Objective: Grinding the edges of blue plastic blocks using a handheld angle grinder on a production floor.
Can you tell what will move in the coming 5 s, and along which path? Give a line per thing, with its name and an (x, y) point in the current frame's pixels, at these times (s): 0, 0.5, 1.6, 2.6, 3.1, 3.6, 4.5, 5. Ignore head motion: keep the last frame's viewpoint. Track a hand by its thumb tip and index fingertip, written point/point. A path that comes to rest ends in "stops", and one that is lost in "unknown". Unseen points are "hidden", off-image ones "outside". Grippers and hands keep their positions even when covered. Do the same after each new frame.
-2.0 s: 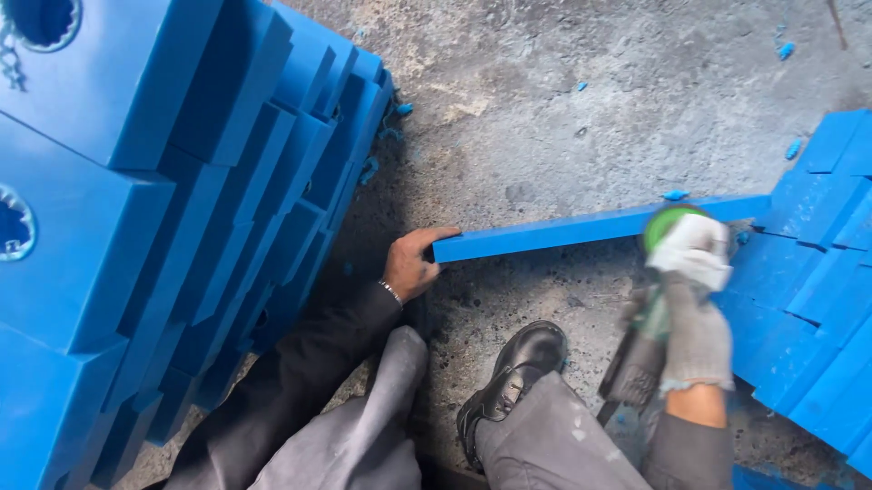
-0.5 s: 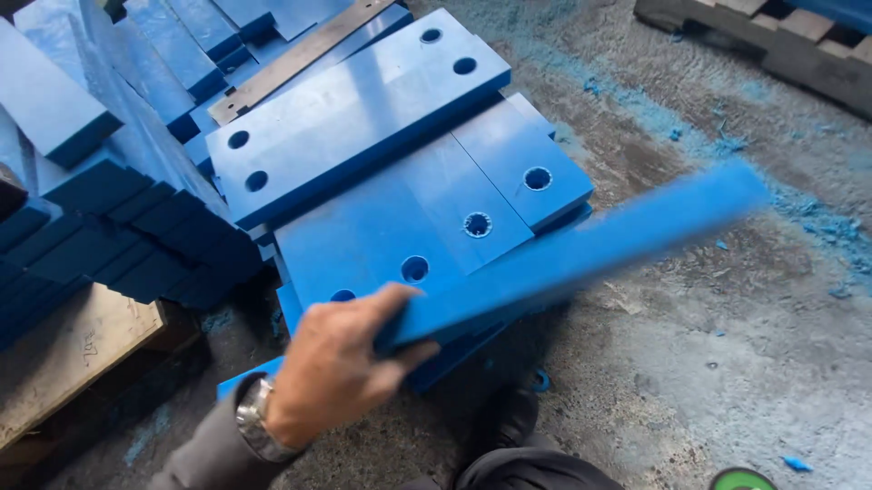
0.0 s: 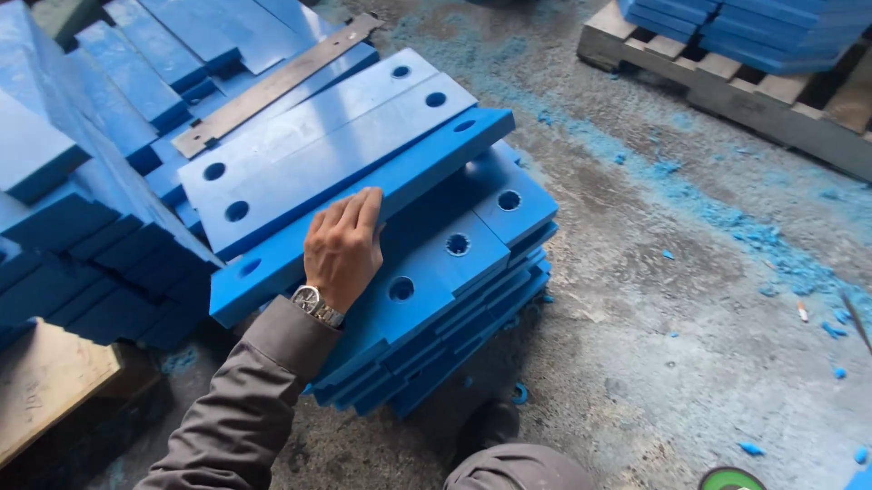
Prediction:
blue plastic block with two holes: (371, 204) (494, 173) hidden hidden hidden hidden hidden hidden
blue plastic block with two holes: hidden outside outside outside outside (607, 404) (585, 404) (587, 403)
left hand: (379, 225)/(377, 196) (531, 355)/(543, 325) outside outside (669, 446)/(688, 426) (549, 409)/(565, 399) (541, 410)/(556, 404) (540, 411)/(557, 403)

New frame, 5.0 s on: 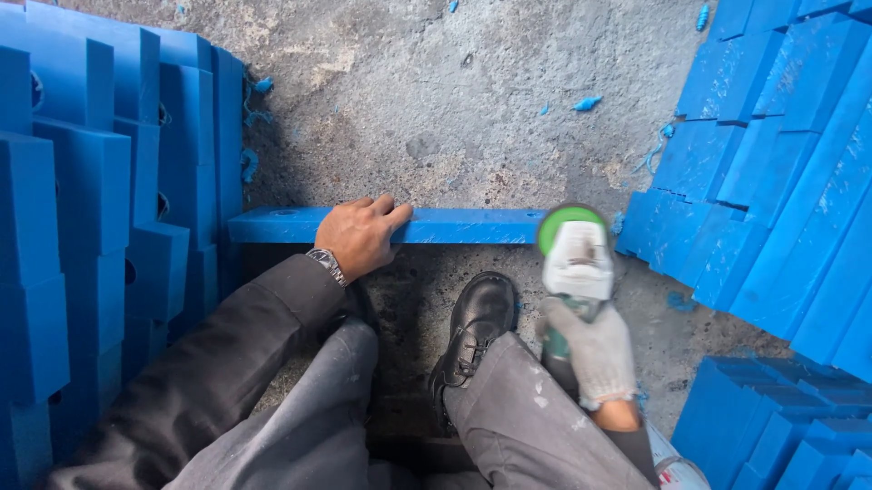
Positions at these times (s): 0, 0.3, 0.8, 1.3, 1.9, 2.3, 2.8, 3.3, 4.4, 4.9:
angle grinder with green disc: (575, 286) (597, 295) (604, 303) (577, 289) (595, 287) (596, 273) (486, 278) (516, 281) (509, 271) (407, 275)
blue plastic block with two holes: (411, 226) (411, 229) (414, 228) (410, 224) (417, 220) (497, 218) (516, 215) (527, 219) (510, 219) (508, 213)
left hand: (389, 235)/(398, 214) (389, 235)/(400, 212) (391, 231)/(399, 211) (393, 220)/(391, 207) (324, 220)/(326, 205) (389, 235)/(398, 211) (372, 234)/(376, 211) (372, 228)/(373, 216) (347, 254)/(360, 216) (349, 243)/(357, 209)
right hand: (552, 312)/(564, 306) (580, 313)/(581, 303) (578, 319)/(582, 314) (544, 309)/(551, 299) (584, 304)/(583, 301) (593, 289)/(587, 278) (476, 309)/(496, 283) (511, 305)/(515, 292) (501, 296)/(505, 281) (395, 306)/(424, 273)

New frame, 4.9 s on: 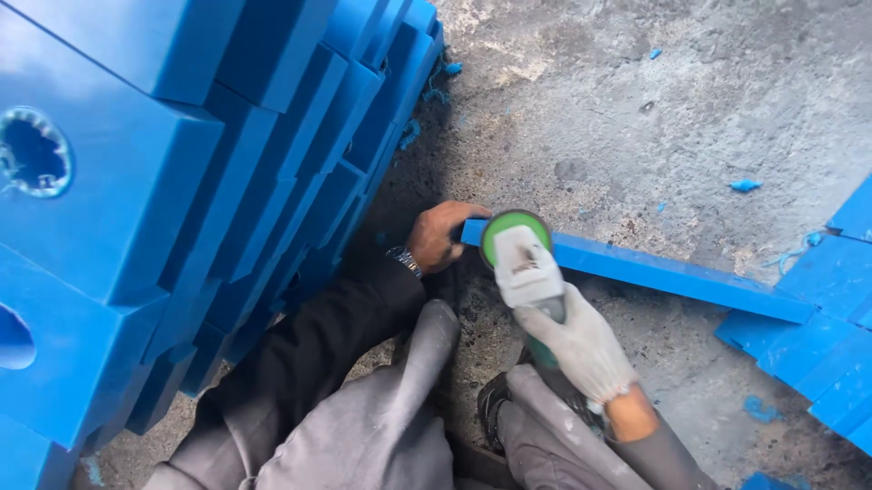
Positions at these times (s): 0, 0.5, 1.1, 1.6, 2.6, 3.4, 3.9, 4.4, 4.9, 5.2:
angle grinder with green disc: (531, 291) (509, 289) (573, 322) (589, 329) (701, 382) hidden hidden (818, 401) (783, 385) (834, 403)
blue plastic block with two holes: (634, 268) (635, 271) (631, 268) (623, 275) (601, 271) outside outside outside outside outside
left hand: (462, 240)/(487, 213) (467, 243)/(485, 215) (460, 246)/(483, 215) (449, 248)/(479, 220) (451, 247)/(476, 222) (871, 183)/outside (817, 158)/outside (783, 178)/outside (786, 184)/outside (781, 195)/outside
right hand: (518, 316)/(540, 295) (506, 321)/(525, 298) (563, 350)/(577, 326) (586, 357)/(592, 336) (700, 394)/(678, 375) unknown

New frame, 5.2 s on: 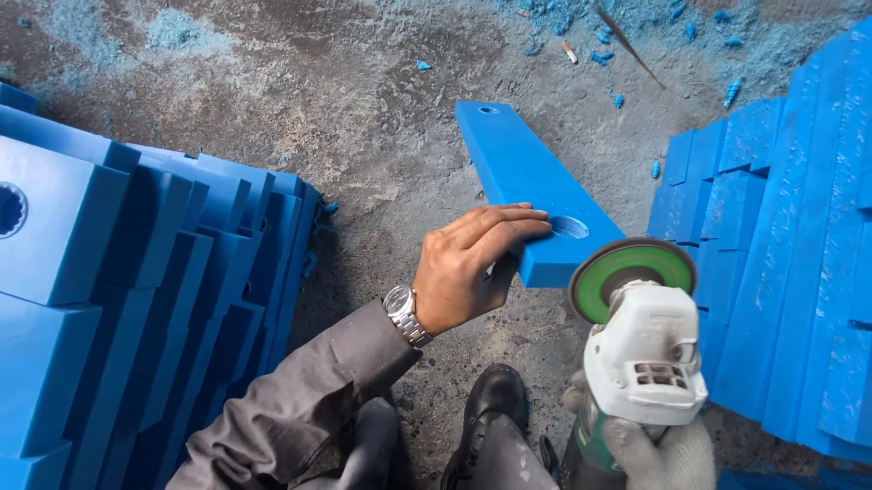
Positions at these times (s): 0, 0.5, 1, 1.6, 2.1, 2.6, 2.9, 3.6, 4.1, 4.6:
angle grinder with green disc: (640, 378) (643, 382) (671, 395) (677, 386) (629, 376) (716, 391) (637, 375) (632, 375) (638, 377) (616, 377)
blue plastic block with two holes: (525, 177) (531, 175) (534, 179) (536, 177) (529, 176) (512, 215) (491, 211) (486, 236) (442, 253) (453, 305)
left hand: (516, 252)/(544, 225) (506, 240)/(530, 213) (503, 245)/(529, 217) (503, 243)/(527, 213) (505, 245)/(529, 219) (506, 312)/(523, 306) (452, 367)/(460, 359) (487, 264)/(482, 260) (461, 278)/(466, 264) (434, 311)/(449, 285)
right hand: (608, 427)/(633, 351) (615, 421)/(631, 354) (659, 433)/(673, 338) (664, 425)/(679, 370) (596, 429)/(623, 367) (708, 429)/(710, 376) (631, 391)/(628, 361) (632, 396)/(628, 363) (627, 402)/(622, 372) (604, 392)/(607, 380)

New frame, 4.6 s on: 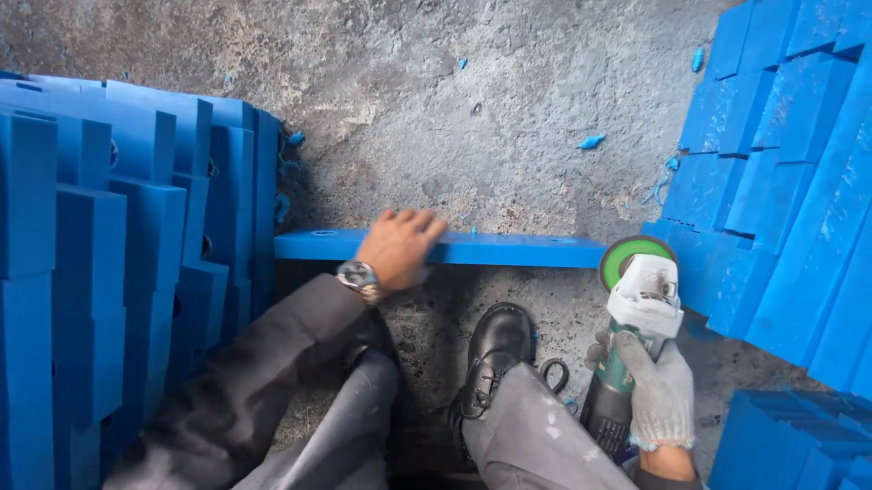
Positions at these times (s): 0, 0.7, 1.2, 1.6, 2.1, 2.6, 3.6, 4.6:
angle grinder with green disc: (638, 323) (591, 307) (570, 313) (609, 330) (630, 345) (618, 308) (586, 293) (405, 293)
blue plastic block with two holes: (447, 248) (441, 253) (444, 251) (446, 250) (444, 255) (531, 233) stops
left hand: (425, 256)/(440, 226) (409, 257)/(409, 238) (415, 259)/(411, 236) (416, 260)/(415, 232) (377, 262)/(382, 238) (431, 251)/(439, 225) (366, 274)/(375, 239) (368, 264)/(372, 235)
right hand: (623, 341)/(626, 325) (572, 328)/(576, 321) (557, 339)/(559, 331) (603, 353)/(599, 343) (617, 378)/(612, 345) (604, 348)/(607, 315) (566, 328)/(569, 302) (399, 346)/(428, 304)

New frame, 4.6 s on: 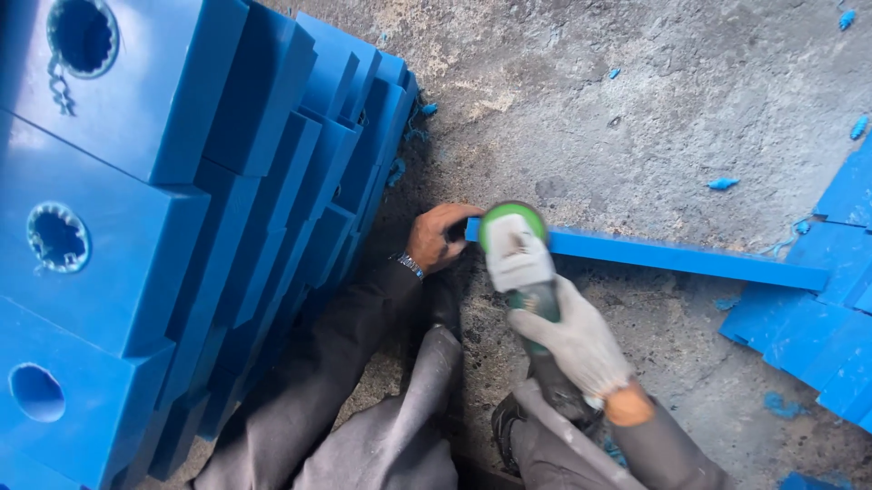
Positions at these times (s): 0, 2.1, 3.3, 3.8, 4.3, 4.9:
angle grinder with green disc: (522, 275) outside hidden hidden (848, 413) (814, 406)
blue plastic block with two holes: (643, 255) (839, 106) (843, 98) (818, 86) (841, 109) (807, 104)
left hand: (464, 240)/(480, 213) (736, 203)/(832, 157) (764, 198)/(855, 154) (763, 193)/(856, 171) (772, 185)/outside (757, 196)/outside
right hand: (513, 324)/(535, 292) outside unknown

